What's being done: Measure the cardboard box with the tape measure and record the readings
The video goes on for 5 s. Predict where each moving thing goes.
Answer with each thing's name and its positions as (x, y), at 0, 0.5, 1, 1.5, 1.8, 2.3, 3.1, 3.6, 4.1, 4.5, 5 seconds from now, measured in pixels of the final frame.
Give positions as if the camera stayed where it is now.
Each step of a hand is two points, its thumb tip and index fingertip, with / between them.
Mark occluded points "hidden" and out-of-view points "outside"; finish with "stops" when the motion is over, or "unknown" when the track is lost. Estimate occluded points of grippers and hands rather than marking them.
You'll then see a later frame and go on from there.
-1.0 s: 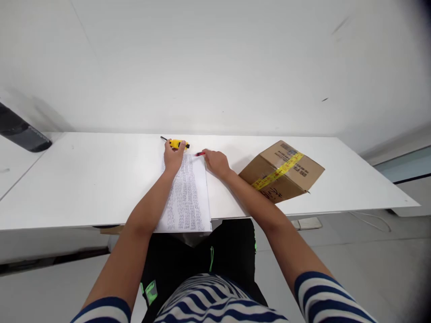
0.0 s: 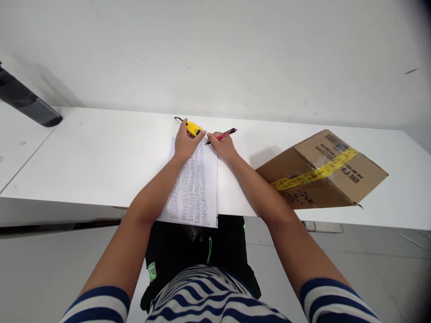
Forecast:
red and black pen: (222, 136) (223, 136) (223, 136) (224, 137) (224, 137) (224, 137) (218, 142) (214, 144) (213, 145) (211, 144) (206, 149)
left hand: (204, 132)/(189, 118) (204, 131)/(189, 118) (205, 131)/(190, 118) (205, 132)/(190, 117) (205, 132)/(190, 117) (205, 132)/(190, 117) (203, 138)/(191, 116) (204, 138)/(191, 117) (203, 137)/(187, 114) (199, 137)/(179, 111) (200, 138)/(188, 111)
right hand: (207, 133)/(209, 143) (208, 132)/(209, 142) (210, 132)/(210, 142) (210, 131)/(211, 142) (210, 132)/(211, 143) (211, 133)/(213, 143) (211, 135)/(212, 131) (212, 138)/(211, 132) (211, 138)/(209, 133) (210, 140)/(206, 134) (208, 142)/(199, 139)

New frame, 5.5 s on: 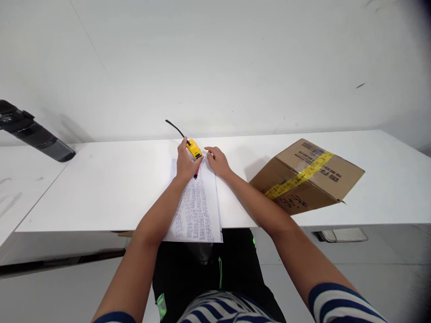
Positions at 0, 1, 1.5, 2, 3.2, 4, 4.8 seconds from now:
yellow tape measure: (194, 149) (209, 150) (209, 151) (208, 150) (210, 149) outside (415, 281)
cardboard box with yellow tape: (306, 177) (306, 177) (306, 177) (306, 177) (306, 177) (306, 177) (330, 206)
left hand: (202, 157)/(186, 136) (205, 160)/(211, 146) (208, 165)/(205, 144) (206, 165)/(205, 150) (205, 161)/(205, 151) (254, 167)/(250, 151) (321, 231)/(315, 204)
right hand: (207, 153)/(202, 148) (200, 157)/(212, 135) (202, 157)/(209, 135) (202, 157)/(208, 135) (203, 151)/(212, 135) outside (418, 308)/(375, 257)

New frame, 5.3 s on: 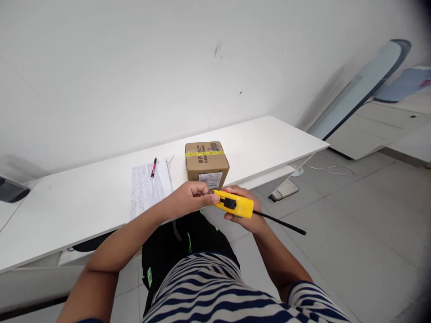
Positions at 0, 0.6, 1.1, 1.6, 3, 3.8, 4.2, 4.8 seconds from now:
yellow tape measure: (234, 205) (253, 146) (244, 147) (216, 190) (231, 193) (235, 184) (222, 184) (207, 150)
cardboard box with yellow tape: (207, 165) (207, 165) (207, 165) (207, 165) (207, 165) (182, 167) (191, 165) (197, 169)
left hand: (222, 203)/(201, 202) (181, 156)/(174, 164) (184, 152)/(179, 160) (204, 136)/(199, 139) (226, 163)/(219, 168) (177, 185)/(160, 164) (190, 185)/(168, 162) (175, 154)/(180, 162)
right hand: (222, 220)/(226, 191) (251, 149)/(253, 144) (244, 155)/(249, 147) (204, 194)/(216, 184) (216, 195)/(243, 187) (229, 182)/(241, 178) (213, 186)/(228, 177) (203, 161)/(207, 139)

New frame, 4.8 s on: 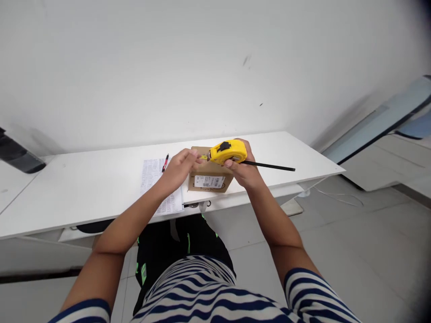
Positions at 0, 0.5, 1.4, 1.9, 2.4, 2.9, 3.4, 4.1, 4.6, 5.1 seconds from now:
yellow tape measure: (229, 152) (232, 159) (265, 153) (253, 153) (246, 154) (250, 150) (187, 193) (157, 170) (162, 183) (162, 184)
red and black pen: (165, 163) (165, 163) (165, 163) (165, 163) (165, 163) (165, 163) (165, 163) (165, 163) (180, 155) (176, 155)
left hand: (198, 150)/(199, 159) (208, 152)/(195, 162) (177, 150)/(174, 148) (190, 141)/(195, 141) unknown
right hand: (224, 162)/(230, 141) (231, 167)/(232, 151) (262, 161)/(261, 150) (249, 161)/(249, 149) (243, 163)/(244, 151) (244, 164)/(246, 148) (190, 197)/(180, 188) (178, 159)/(172, 158) (171, 148)/(172, 156) (169, 156)/(173, 161)

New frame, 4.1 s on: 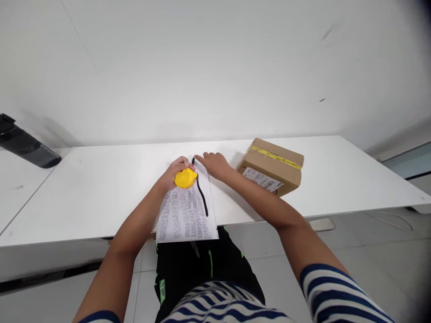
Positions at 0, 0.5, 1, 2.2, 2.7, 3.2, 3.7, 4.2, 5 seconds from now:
yellow tape measure: (186, 179) (191, 196) (191, 197) (191, 197) (191, 196) (191, 196) (185, 191) (249, 177) (374, 180)
red and black pen: (193, 165) (214, 161) (209, 160) (211, 159) (211, 160) (211, 160) (201, 162) (203, 164) (209, 167)
left hand: (190, 165)/(185, 167) (204, 189)/(199, 187) (204, 190)/(199, 186) (203, 189)/(199, 185) (204, 188)/(198, 183) (204, 189)/(198, 183) (196, 182)/(191, 179) (262, 150)/(258, 168) (358, 162)/(323, 182)
right hand: (208, 163)/(199, 159) (202, 150)/(200, 158) (197, 158)/(201, 165) (198, 159)/(203, 166) (199, 158)/(206, 165) (199, 158)/(207, 164) (197, 157)/(194, 158) (235, 196)/(243, 173) (416, 195)/(364, 170)

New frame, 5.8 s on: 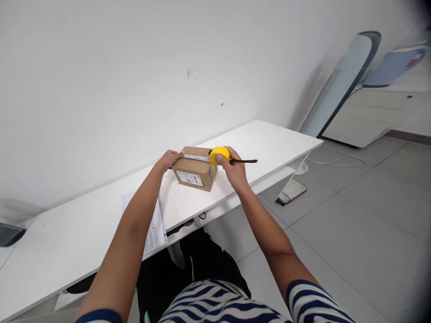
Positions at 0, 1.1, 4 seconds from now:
yellow tape measure: (220, 156) (224, 158) (189, 177)
left hand: (188, 152)/(181, 157) (187, 153)/(178, 157) (202, 148)/(196, 150)
right hand: (221, 156)/(223, 149) (222, 159)/(224, 153) (176, 181)/(191, 163)

